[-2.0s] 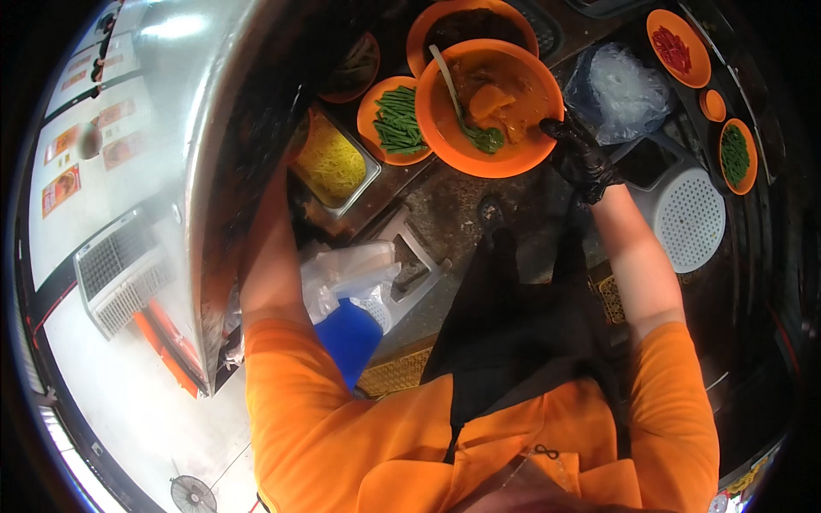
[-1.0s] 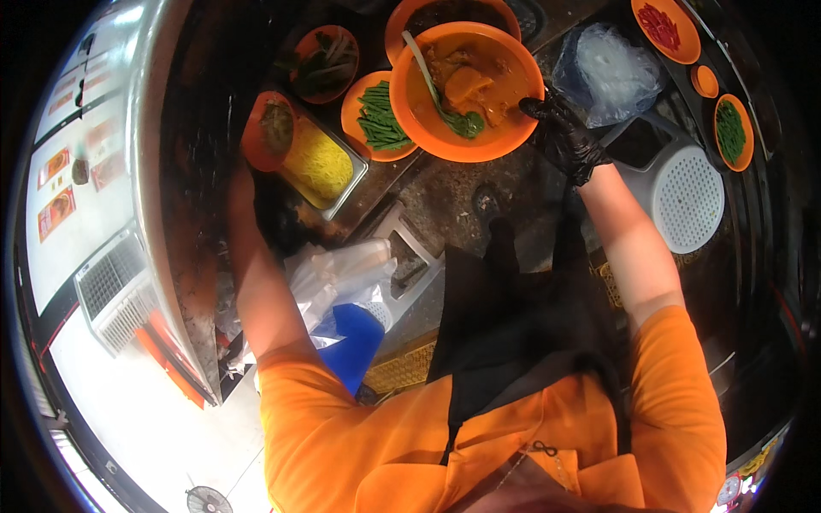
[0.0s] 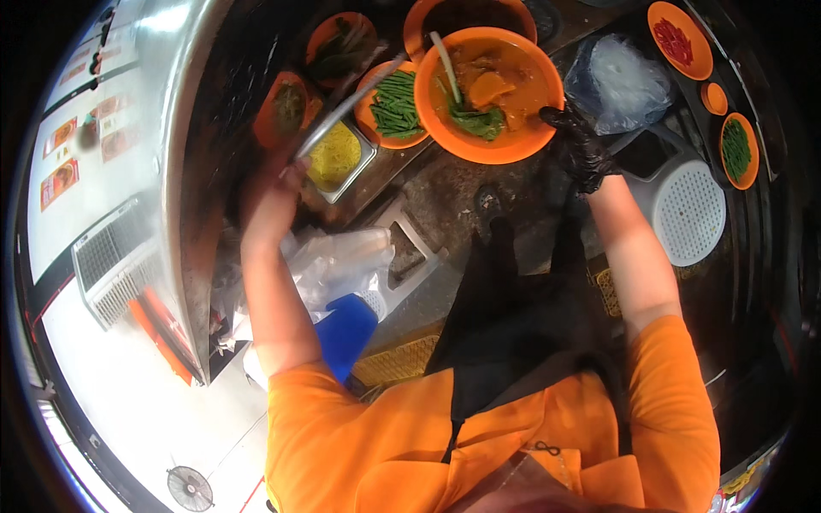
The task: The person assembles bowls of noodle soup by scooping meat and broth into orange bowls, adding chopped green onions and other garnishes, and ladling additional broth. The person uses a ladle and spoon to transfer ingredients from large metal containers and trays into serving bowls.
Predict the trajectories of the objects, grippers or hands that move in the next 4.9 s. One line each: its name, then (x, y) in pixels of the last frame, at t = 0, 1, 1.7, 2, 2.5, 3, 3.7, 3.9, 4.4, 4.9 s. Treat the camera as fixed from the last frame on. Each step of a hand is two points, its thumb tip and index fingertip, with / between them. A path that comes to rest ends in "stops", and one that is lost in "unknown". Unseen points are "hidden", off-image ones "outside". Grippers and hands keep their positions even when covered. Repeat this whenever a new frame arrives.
orange bowl of curry soup: (489, 96) (513, 110) (499, 114) (499, 122) (500, 127) (497, 120) (501, 124) (500, 122) (500, 122) (495, 118)
metal tongs: (344, 105) (336, 124) (380, 134) (336, 123) (339, 119) (381, 148) (342, 124) (334, 131) (344, 126) (391, 168)
left hand: (301, 156)/(297, 135) (306, 149)/(301, 144) (329, 176)/(329, 159) (299, 148)/(301, 135) (298, 148)/(296, 138) (335, 196)/(330, 175) (311, 151)/(312, 145) (291, 173)/(294, 158) (312, 152)/(312, 145) (344, 219)/(339, 191)
right hand: (547, 111)/(534, 86) (566, 131)/(556, 106) (552, 128)/(542, 102) (551, 135)/(541, 108) (553, 142)/(541, 115) (548, 135)/(539, 106) (549, 141)/(542, 114) (550, 137)/(541, 107) (550, 138)/(544, 109) (542, 136)/(534, 106)

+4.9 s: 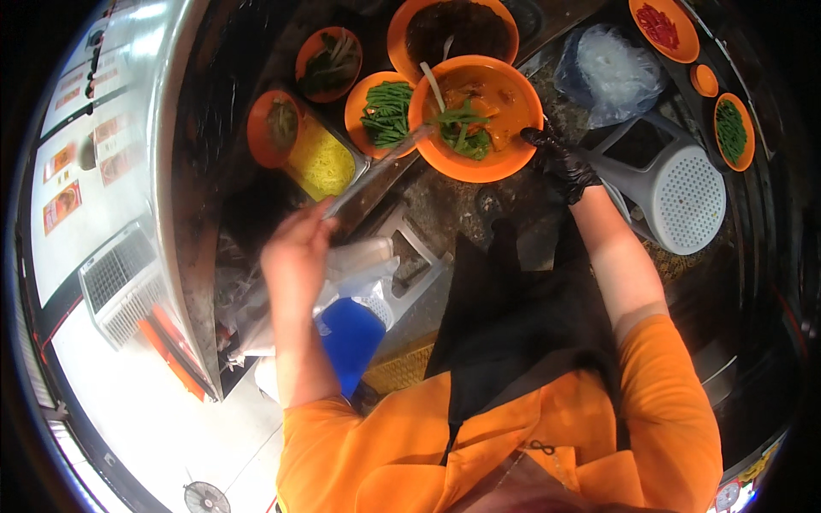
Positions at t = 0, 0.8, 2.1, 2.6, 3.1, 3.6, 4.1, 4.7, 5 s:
orange bowl of curry soup: (476, 119) (521, 106) (503, 48) (572, 100) (670, 209) (684, 214) (694, 208) stops
metal tongs: (372, 173) hidden (415, 38) (331, 68) (353, 112) (345, 115) (335, 86) (353, 64) (353, 64)
left hand: (330, 224)/(324, 197) outside (352, 81)/(355, 55) (349, 122)/(342, 113) (376, 149)/(369, 141) (367, 143)/(361, 142) (353, 93)/(333, 99) (428, 111)/(405, 91) (432, 117)/(418, 97)
right hand: (523, 133)/(516, 104) (574, 126)/(566, 100) (557, 63)/(546, 42) (616, 132)/(605, 108) (681, 242)/(680, 230) (689, 243)/(687, 234) (730, 197)/(728, 176) (706, 87)/(711, 83) (709, 84)/(714, 74)

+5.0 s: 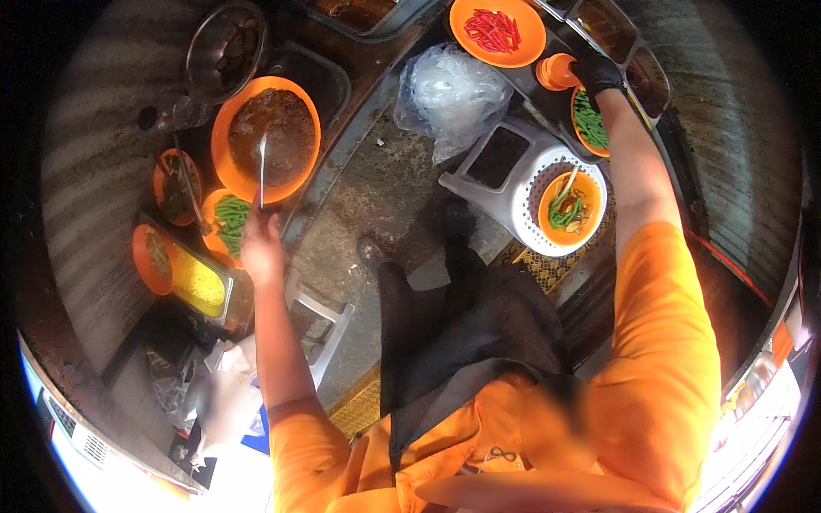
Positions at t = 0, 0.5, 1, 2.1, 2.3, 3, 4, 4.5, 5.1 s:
small orange sauce dish: (562, 71) (556, 74) (432, 129) (326, 143) (316, 128) (289, 140) (313, 128) (306, 132) (321, 130)
white sauce spoon: (262, 168) (264, 168) (250, 145) (261, 165) (246, 170) (265, 174) (257, 152) (267, 156) (276, 156)
left hand: (274, 216)/(257, 199) (269, 204)/(259, 196) (246, 170)/(244, 153) (255, 181)/(259, 175) (241, 189)/(245, 181) (256, 204)/(252, 192) (246, 187)/(249, 179) (259, 193)/(256, 180) (258, 173)/(262, 169)
right hand: (571, 67)/(577, 53) (570, 75)/(578, 59) (444, 132)/(445, 108) (342, 141)/(339, 118) (328, 127)/(328, 104) (301, 143)/(299, 122) (323, 131)/(321, 115) (320, 121)/(315, 116) (331, 133)/(328, 117)

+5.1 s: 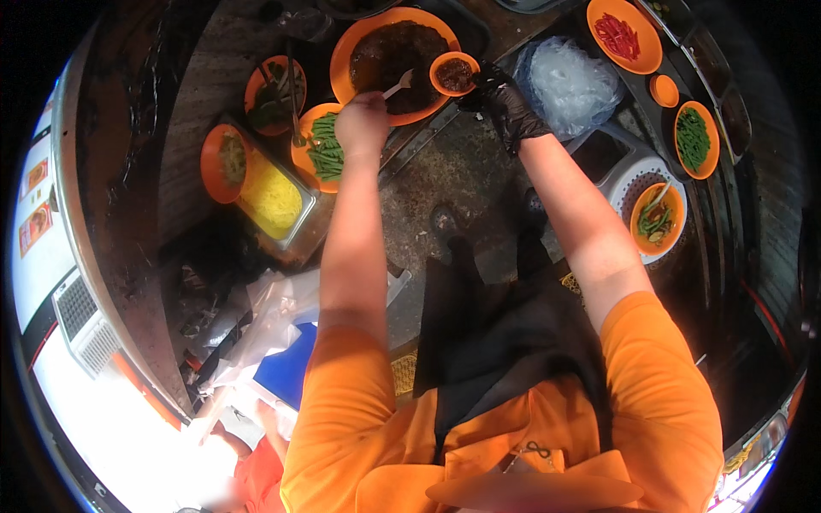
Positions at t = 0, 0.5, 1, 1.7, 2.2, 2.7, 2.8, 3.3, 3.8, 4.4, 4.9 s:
orange bowl of curry soup: (657, 218) (657, 218) (657, 218) (657, 218) (657, 218) (657, 218) (657, 218) (655, 216) (663, 273) (611, 480) outside
small orange sauce dish: (454, 73) (454, 73) (462, 73) (457, 73) (446, 75) (573, 208) (602, 244) (644, 317) (629, 391) outside outside
white sauce spoon: (396, 87) (378, 88) (406, 88) (407, 76) (389, 73) (358, 94) (358, 94) (358, 94) hidden hidden hidden
left hand: (373, 98)/(376, 97) (351, 106)/(358, 104) (379, 95)/(385, 99) (378, 104)/(382, 97) (366, 107)/(366, 95) (548, 180)/(552, 172) (589, 210)/(591, 190) (612, 212)/(614, 191) (634, 238)/(643, 220) (621, 449)/(637, 435) outside
right hand: (462, 80)/(459, 65) (468, 68)/(461, 61) (464, 91)/(465, 68) (468, 74)/(462, 62) (460, 76)/(454, 65) (590, 221)/(589, 193) (618, 257)/(618, 232) (653, 333)/(651, 307) (630, 406)/(639, 381) outside outside

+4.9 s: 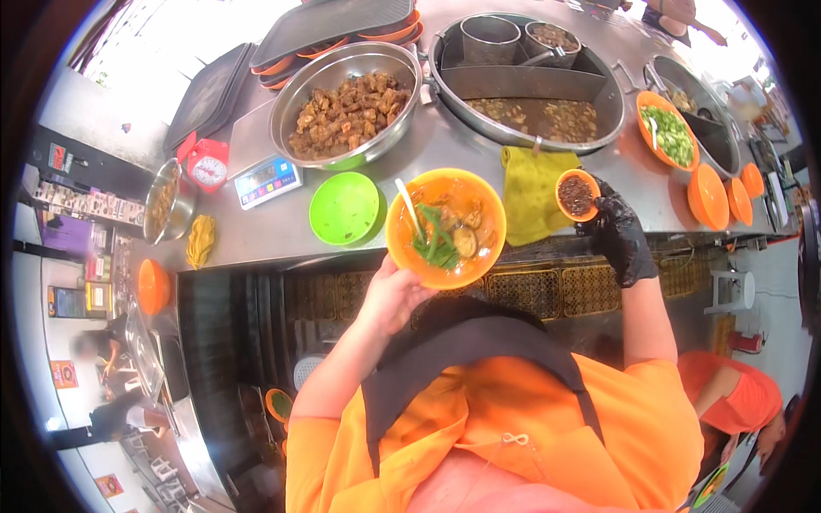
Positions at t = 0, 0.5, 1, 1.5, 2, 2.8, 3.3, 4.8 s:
orange bowl of curry soup: (446, 228) (448, 164) (460, 165) stops
small orange sauce dish: (577, 195) (560, 143) (533, 152) (517, 218) (495, 210) (597, 170) (698, 231) (698, 278)
dark grey serving tray: (208, 95) (208, 95) (195, 94) (212, 89) (203, 93) (225, 9) outside (589, 16)
left hand: (420, 275)/(415, 241) (441, 214)/(435, 198) (217, 94)/(219, 94) (214, 118)/(216, 119) (220, 118)/(215, 117) (192, 32)/(189, 21) outside outside
right hand: (596, 196)/(580, 178) (582, 153)/(571, 139) (550, 166)/(549, 154) (534, 233)/(544, 215) (526, 237)/(527, 215) (616, 185)/(599, 166) (705, 241)/(689, 222) (695, 288)/(689, 272)

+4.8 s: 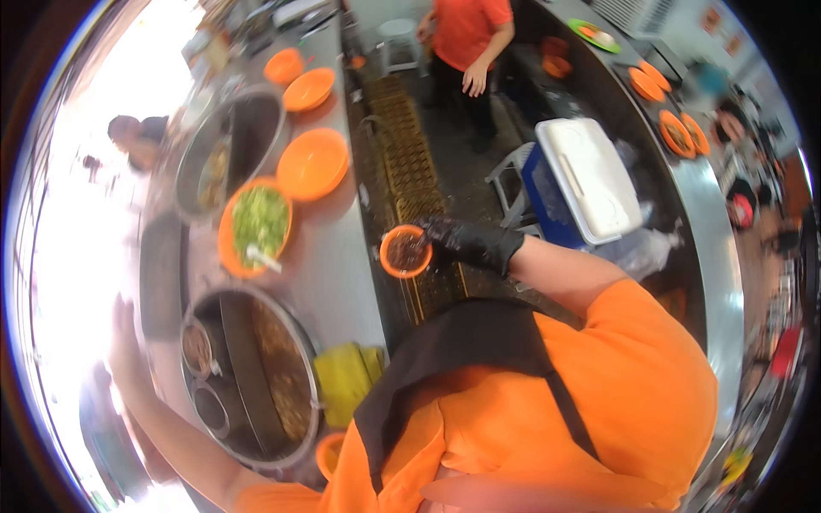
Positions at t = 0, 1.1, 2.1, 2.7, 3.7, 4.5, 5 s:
orange bowl of curry soup: (332, 455) (332, 455) (364, 469) (344, 462) (151, 343) (144, 322) (142, 299)
small orange sauce dish: (407, 251) (171, 313) (168, 298) stops
left hand: (125, 310)/(118, 299) outside (404, 467)/(398, 473) (395, 480)/(378, 485) (372, 423)/(366, 448) (368, 424)/(368, 448) (326, 453)/(318, 449)
right hand: (417, 238)/(401, 238) (170, 304)/(173, 310) (216, 406)/(221, 417) (308, 431)/(323, 437) (157, 329)/(159, 333) (130, 338)/(130, 340) (156, 125)/(149, 142)

